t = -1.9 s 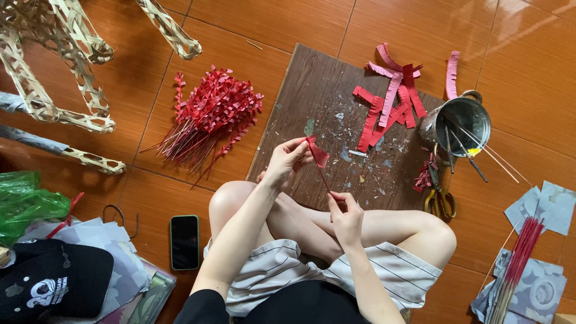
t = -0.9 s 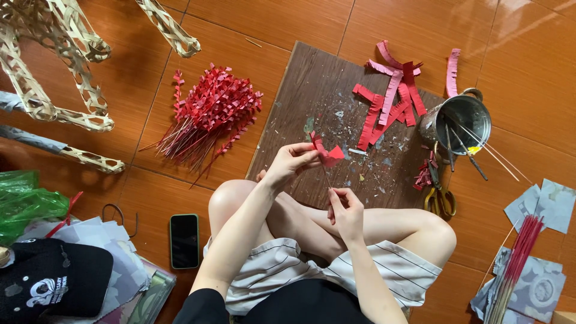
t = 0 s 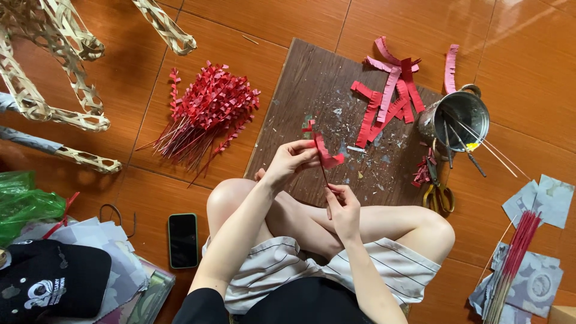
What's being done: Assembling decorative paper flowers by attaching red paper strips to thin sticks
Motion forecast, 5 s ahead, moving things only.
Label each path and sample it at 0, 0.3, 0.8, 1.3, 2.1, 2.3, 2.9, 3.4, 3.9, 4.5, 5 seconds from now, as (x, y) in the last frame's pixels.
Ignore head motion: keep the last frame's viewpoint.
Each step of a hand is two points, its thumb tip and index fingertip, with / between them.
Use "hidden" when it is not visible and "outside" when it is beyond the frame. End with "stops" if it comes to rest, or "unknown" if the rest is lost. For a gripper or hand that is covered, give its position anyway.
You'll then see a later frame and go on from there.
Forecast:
thin stick wound with red fringed paper: (320, 153) (320, 153) (323, 151) (317, 144) (305, 134) (307, 135) (314, 138) (311, 136) (308, 135) (303, 128) (300, 127)
thin glue applicator stick: (502, 156) (502, 156) (502, 156) (502, 156) (502, 156) (502, 156) (502, 156) (502, 156) (476, 136) (475, 146) (356, 178)
left hand: (318, 148)/(319, 143) (319, 150)/(322, 148) (328, 161)/(330, 157) (321, 150)/(321, 148) (312, 144)/(311, 141) (316, 144)/(315, 143) (323, 155)/(323, 152) (319, 154)/(317, 149) (313, 150)/(312, 146) (311, 143)/(311, 141) (306, 142)/(310, 139)
right hand: (328, 191)/(327, 187) (329, 190)/(324, 188) (330, 189)/(323, 186) (330, 187)/(326, 186) (325, 187)/(325, 183) (326, 188)/(322, 186) (328, 188)/(321, 185) (444, 147)/(439, 150) (489, 157)/(498, 151) (488, 173)/(491, 171) (391, 212)/(388, 205)

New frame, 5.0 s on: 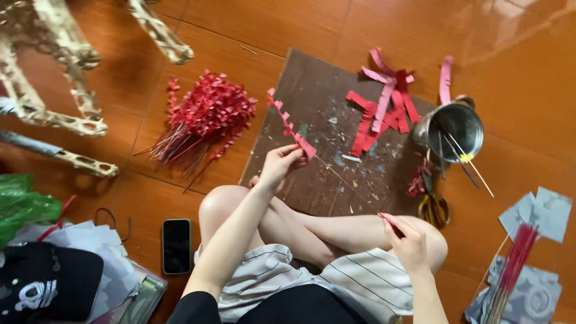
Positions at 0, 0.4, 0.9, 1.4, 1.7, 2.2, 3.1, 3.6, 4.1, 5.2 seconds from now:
thin stick wound with red fringed paper: (296, 136) (295, 138) (294, 138) (289, 137) (291, 136) (296, 132) (306, 130) (296, 131) (200, 125) hidden
thin glue applicator stick: (351, 187) (347, 188) (454, 166) (447, 175) stops
left hand: (302, 151)/(306, 148) (301, 152)/(306, 148) (302, 149)/(300, 147) (299, 145)/(296, 145) (304, 147)/(304, 146) (310, 151)/(310, 150) (313, 161)/(315, 158) (304, 166)/(307, 161) (205, 144)/(197, 144) (302, 182)/(303, 169)
right hand: (385, 222)/(382, 215) (378, 219)/(374, 212) (462, 185)/(463, 181) (322, 184)/(325, 175) (327, 181)/(325, 179) (323, 184)/(321, 182) (320, 190)/(312, 190) (316, 196)/(306, 199) (350, 210)/(339, 207) (378, 134)/(378, 139)

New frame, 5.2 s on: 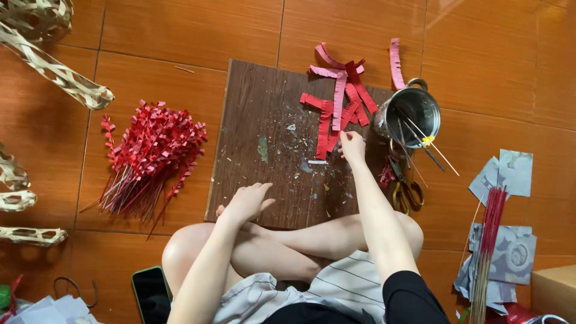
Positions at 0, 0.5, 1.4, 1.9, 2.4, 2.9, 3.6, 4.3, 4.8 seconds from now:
thin bamboo stick: (434, 148) (434, 148) (434, 148) (434, 148) (434, 148) (434, 148) (423, 130) (416, 133) (301, 180)
red fringed paper strip: hidden hidden (274, 185) (276, 181) (277, 187) (270, 183) (253, 167) (253, 166) (247, 160)
pink-backed red fringed paper strip: (338, 101) (337, 104) (274, 188) (285, 176) (293, 176) (297, 176) (329, 122) stops
left hand: (272, 200)/(271, 185) (279, 189)/(279, 176) (281, 172)/(276, 168) (284, 183)/(280, 173) (282, 177)/(281, 175) (273, 171)/(274, 169) (251, 160)/(252, 155) (252, 155)/(255, 153) (250, 159)/(251, 159)
right hand: (340, 131)/(341, 135) (331, 126)/(329, 130) (273, 214)/(279, 188) (289, 184)/(287, 183) (292, 176)/(290, 175) (300, 170)/(300, 168) (444, 143)/(446, 143) (440, 175)/(435, 165) (334, 226)/(323, 214)

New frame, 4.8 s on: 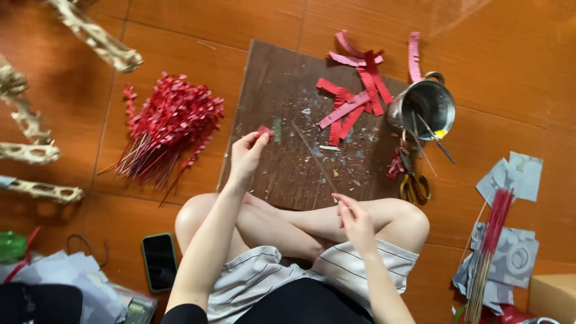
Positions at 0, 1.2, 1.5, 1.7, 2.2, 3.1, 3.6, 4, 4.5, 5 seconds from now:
thin bamboo stick: (315, 159) (282, 182) (279, 179) stops
red fringed paper strip: (265, 134) (268, 144) (270, 149) (266, 157) (252, 157) (260, 149) (266, 150) (269, 138) (265, 137) (265, 141)
right hand: (343, 207)/(333, 195) (321, 209)/(312, 201) (315, 209)/(306, 203) (311, 211)/(302, 204) (306, 212)/(297, 206) (305, 214)/(300, 206) (310, 211)/(306, 203) stops

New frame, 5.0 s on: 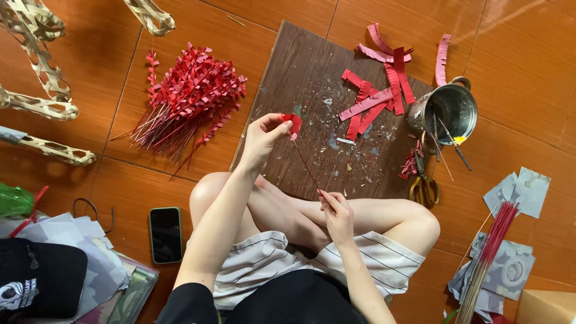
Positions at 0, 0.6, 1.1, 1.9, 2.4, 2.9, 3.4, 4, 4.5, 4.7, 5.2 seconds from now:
thin bamboo stick: (305, 163) (307, 160) (306, 161) (304, 157) (303, 154) (303, 152) (305, 150) (306, 149) (308, 148) (310, 148) (303, 151)
red fringed paper strip: (292, 124) (292, 123) (293, 124) (296, 127) (300, 133) (305, 135) (305, 136) (306, 137) (305, 137) (303, 131) (295, 133)
left hand: (295, 123)/(290, 119) (294, 123)/(290, 117) (297, 125)/(294, 120) (298, 127)/(296, 125) (300, 132)/(299, 128) (304, 137)/(302, 135) (311, 140)/(307, 139) (309, 140)/(307, 137) (305, 131)/(311, 134) (305, 129)/(308, 139) (288, 117)/(294, 116)
right hand: (323, 198)/(319, 191) (326, 197)/(323, 189) (325, 197)/(322, 188) (322, 194)/(318, 189) (318, 194)/(316, 191) (314, 193)/(316, 192) (317, 187)/(309, 186) (313, 188)/(308, 183) (315, 188)/(313, 181) (317, 187)/(316, 180) (318, 187)/(312, 183)

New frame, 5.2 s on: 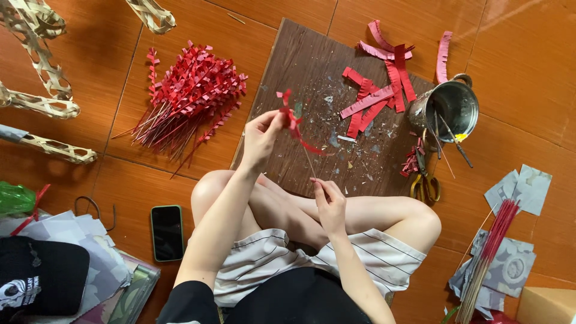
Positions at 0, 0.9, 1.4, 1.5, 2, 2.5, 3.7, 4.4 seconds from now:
left hand: (288, 113)/(294, 112) (293, 121)/(289, 117) (296, 122)/(293, 122) (294, 120)/(291, 122) (298, 125)/(296, 124) (299, 125)/(297, 124) (299, 129)/(294, 115) (302, 131)/(299, 132)

